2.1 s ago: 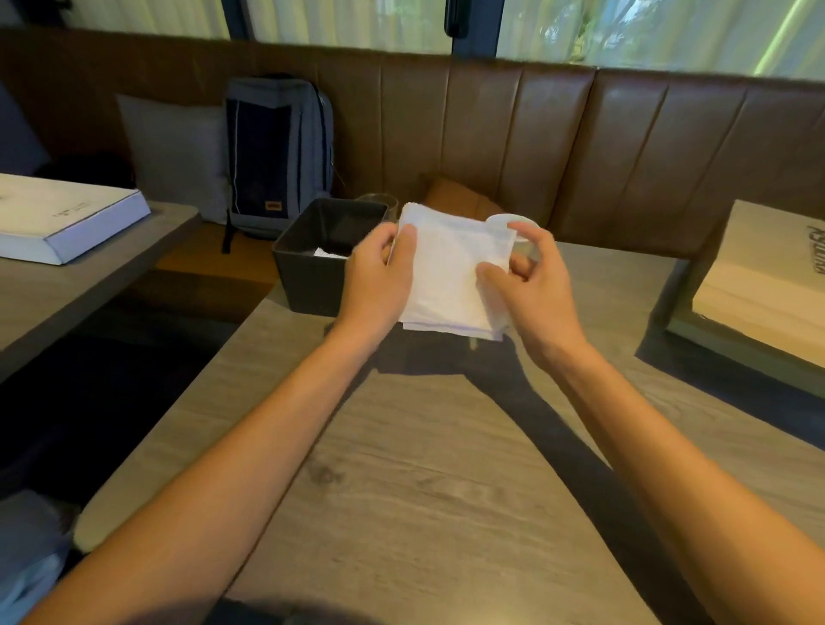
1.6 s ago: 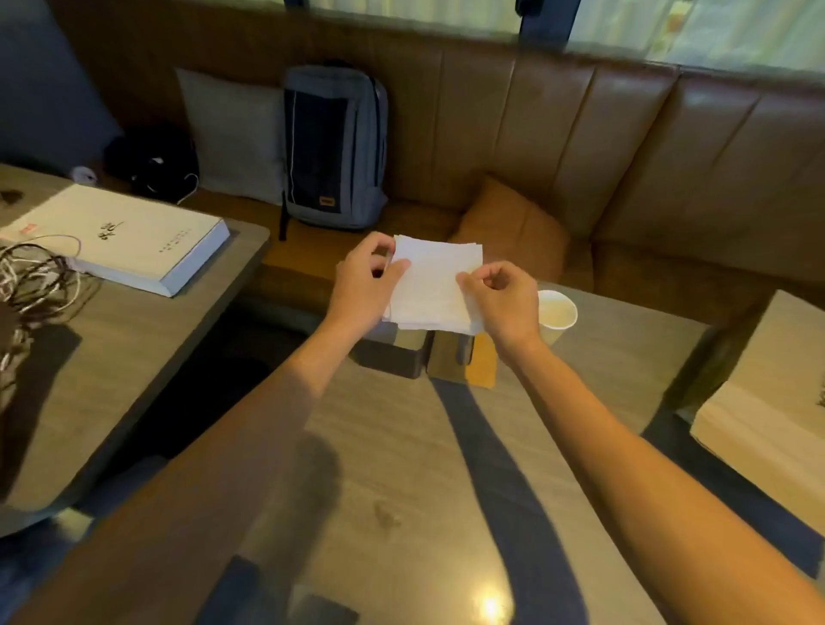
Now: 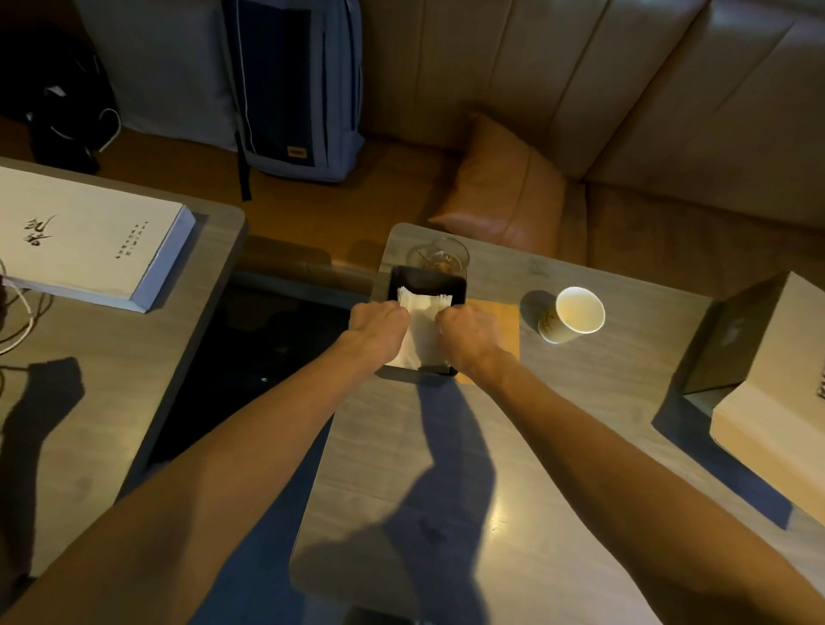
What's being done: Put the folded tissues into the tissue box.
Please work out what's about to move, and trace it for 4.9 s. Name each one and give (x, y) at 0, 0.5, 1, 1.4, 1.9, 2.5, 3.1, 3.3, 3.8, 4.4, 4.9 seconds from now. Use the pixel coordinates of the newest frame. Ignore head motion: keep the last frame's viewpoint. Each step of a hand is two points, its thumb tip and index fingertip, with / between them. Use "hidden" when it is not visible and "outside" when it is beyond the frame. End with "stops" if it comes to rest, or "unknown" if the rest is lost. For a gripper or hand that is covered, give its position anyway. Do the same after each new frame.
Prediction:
stack of white tissues: (423, 329) (428, 336) (425, 337) (424, 334) (420, 315) (421, 312) (420, 309) (419, 309) (403, 321) (414, 327) (433, 348)
left hand: (386, 334)/(394, 319) (402, 329)/(404, 318) (381, 341)/(392, 313) (377, 342)/(397, 310) (392, 348)/(400, 331) (390, 351)/(405, 328) (394, 345)/(402, 318) (396, 344)/(396, 319) (451, 374)/(408, 395) (460, 377)/(424, 387) (447, 333)/(438, 341)
right hand: (452, 347)/(450, 325) (449, 337)/(446, 316) (455, 343)/(460, 328) (458, 343)/(460, 319) (436, 338)/(435, 323) (443, 344)/(439, 325) (441, 335)/(439, 319) (438, 337)/(438, 316) (414, 343)/(410, 346) (435, 311)/(407, 298) (496, 323)/(465, 302)

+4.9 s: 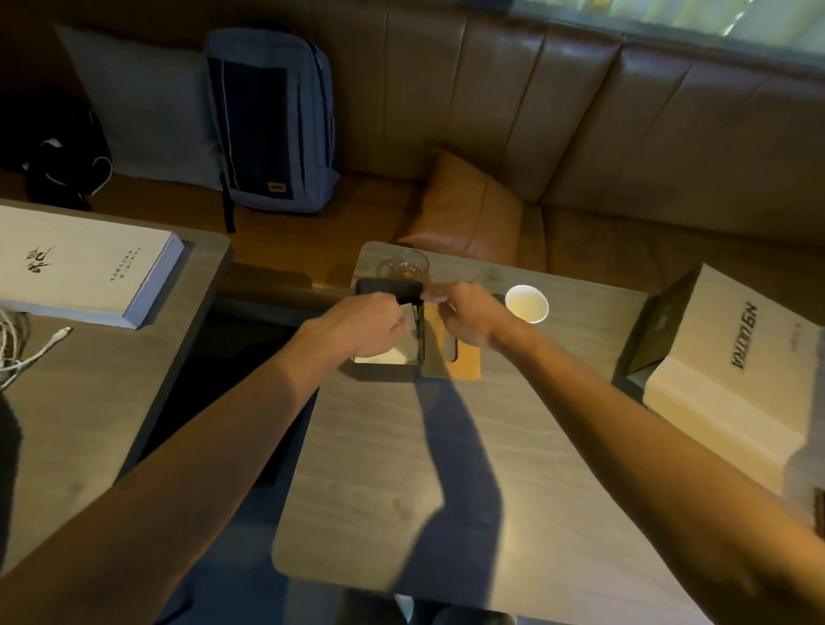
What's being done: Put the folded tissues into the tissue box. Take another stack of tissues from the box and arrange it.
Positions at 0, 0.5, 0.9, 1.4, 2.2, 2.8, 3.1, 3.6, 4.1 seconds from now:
brown cardboard box: (728, 363) (728, 363) (728, 363) (728, 363) (720, 363) (709, 351) (707, 353) (721, 368) (727, 380)
left hand: (405, 322)/(400, 331) (570, 401)/(563, 390) (592, 417)/(591, 416) (612, 422)/(620, 411) (696, 394)/(692, 391) (730, 374)/(730, 330) (713, 382)/(719, 329) (714, 385)/(736, 341) (708, 398)/(734, 367)
right hand: (447, 311)/(421, 297) (583, 405)/(569, 384) (600, 442)/(591, 419) (656, 469)/(658, 452) (818, 479)/outside (807, 418)/outside (803, 414)/outside (820, 443)/outside (742, 442)/(756, 413)

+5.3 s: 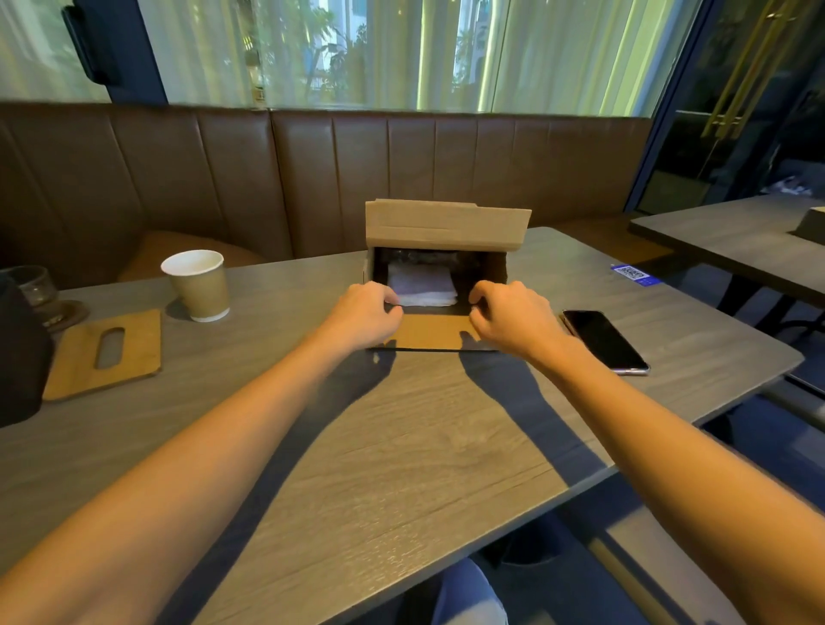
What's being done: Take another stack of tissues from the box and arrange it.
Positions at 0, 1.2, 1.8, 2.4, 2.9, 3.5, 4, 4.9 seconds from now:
stack of white tissues: (421, 285) (424, 304) (414, 357) (414, 358) (304, 353) (277, 378) (274, 356) (283, 375)
left hand: (397, 305)/(399, 302) (396, 323)/(396, 318) (386, 349)/(382, 357) (400, 348)/(389, 348) (305, 330)/(301, 305) (292, 349)/(269, 311) (282, 326)/(264, 305) (294, 363)/(293, 339)
right hand: (472, 304)/(472, 297) (453, 330)/(445, 328) (457, 363)/(461, 372) (434, 361)/(453, 355) (347, 348)/(343, 322) (304, 362)/(308, 335) (317, 335)/(315, 322) (312, 362)/(314, 342)

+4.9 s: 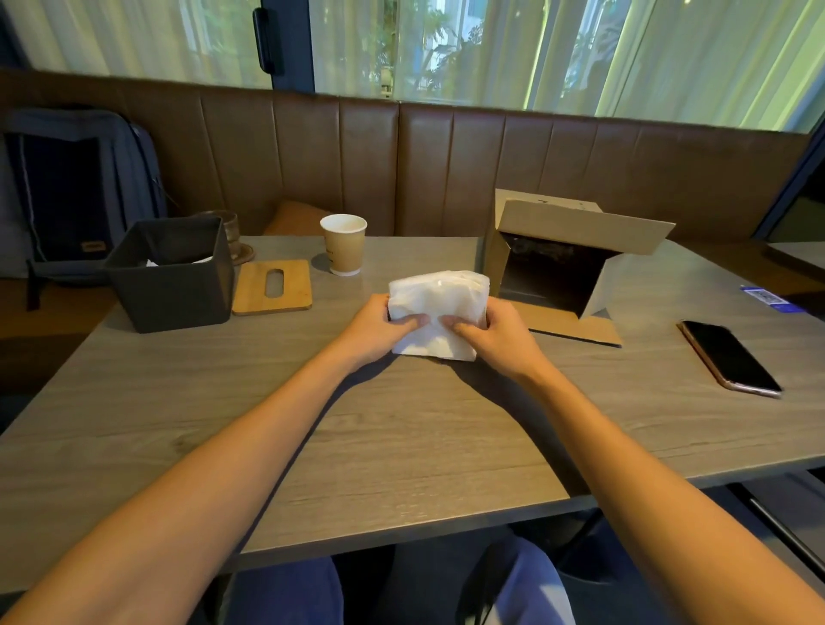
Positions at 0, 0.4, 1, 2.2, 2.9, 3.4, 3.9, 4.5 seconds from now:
stack of white tissues: (437, 314) (430, 306) (433, 310) (421, 294) (424, 316) (418, 309) (407, 307) (419, 316)
left hand: (429, 314)/(429, 295) (426, 283)/(423, 270) (406, 275)/(412, 273) (396, 263)/(392, 269) (413, 289)/(390, 270) (413, 290)/(407, 268) (390, 268)/(386, 263) (412, 285)/(397, 269)
right hand: (445, 316)/(445, 301) (446, 284)/(441, 273) (456, 287)/(445, 284) (444, 284)/(442, 266) (426, 309)/(429, 290) (433, 299)/(432, 282) (415, 304)/(417, 288) (436, 304)/(429, 305)

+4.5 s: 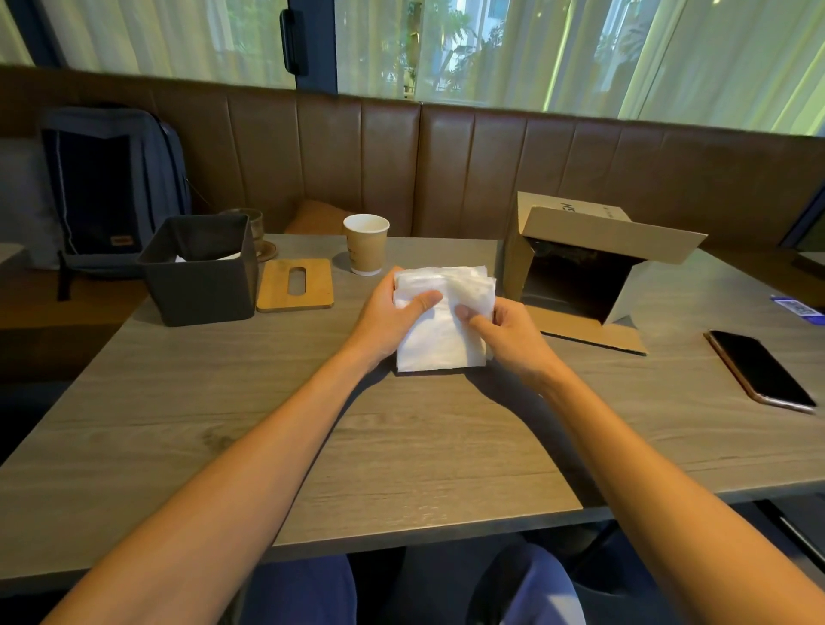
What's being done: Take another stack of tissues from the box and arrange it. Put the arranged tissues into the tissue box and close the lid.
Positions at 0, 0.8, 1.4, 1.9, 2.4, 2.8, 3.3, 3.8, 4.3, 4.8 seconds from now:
stack of white tissues: (442, 318) (416, 279) (278, 156) (190, 194) (201, 241) (206, 250) (204, 255) (207, 269) stops
left hand: (436, 288)/(420, 271) (388, 240)/(391, 248) (235, 132)/(233, 150) (163, 206)/(110, 199) (172, 241)/(170, 246) (170, 251)/(176, 254) (182, 265)/(188, 271) (173, 264)/(182, 268) (175, 277)/(178, 272) (169, 274)/(182, 257)
right hand: (460, 307)/(452, 307) (449, 245)/(442, 246) (305, 120)/(310, 143) (213, 169)/(204, 172) (214, 225)/(203, 229) (219, 233)/(214, 241) (220, 241)/(209, 247) (208, 253)/(220, 252) (241, 278)/(242, 271) (238, 270)/(233, 261)

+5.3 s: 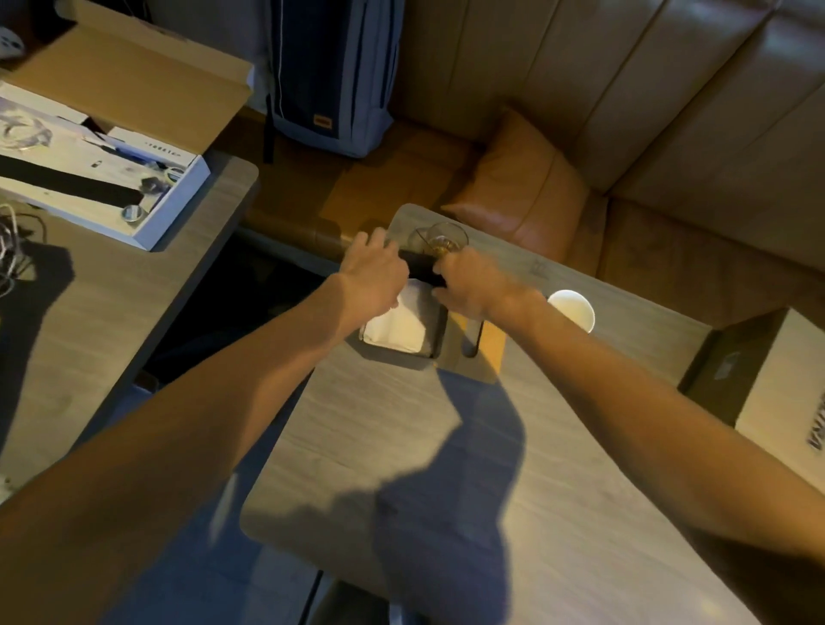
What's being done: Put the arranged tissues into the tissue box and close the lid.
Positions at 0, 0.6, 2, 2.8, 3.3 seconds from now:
slotted wooden lid: (473, 340) (478, 324) (422, 294) (415, 294) (414, 295)
left hand: (401, 298)/(388, 273) (462, 370)/(461, 357) (400, 350)/(416, 315) (384, 343)/(410, 317) (389, 347)/(404, 317)
right hand: (439, 285)/(439, 283) (473, 383)/(476, 363) (426, 356)/(414, 324) (409, 353)/(402, 329) (407, 350)/(406, 324)

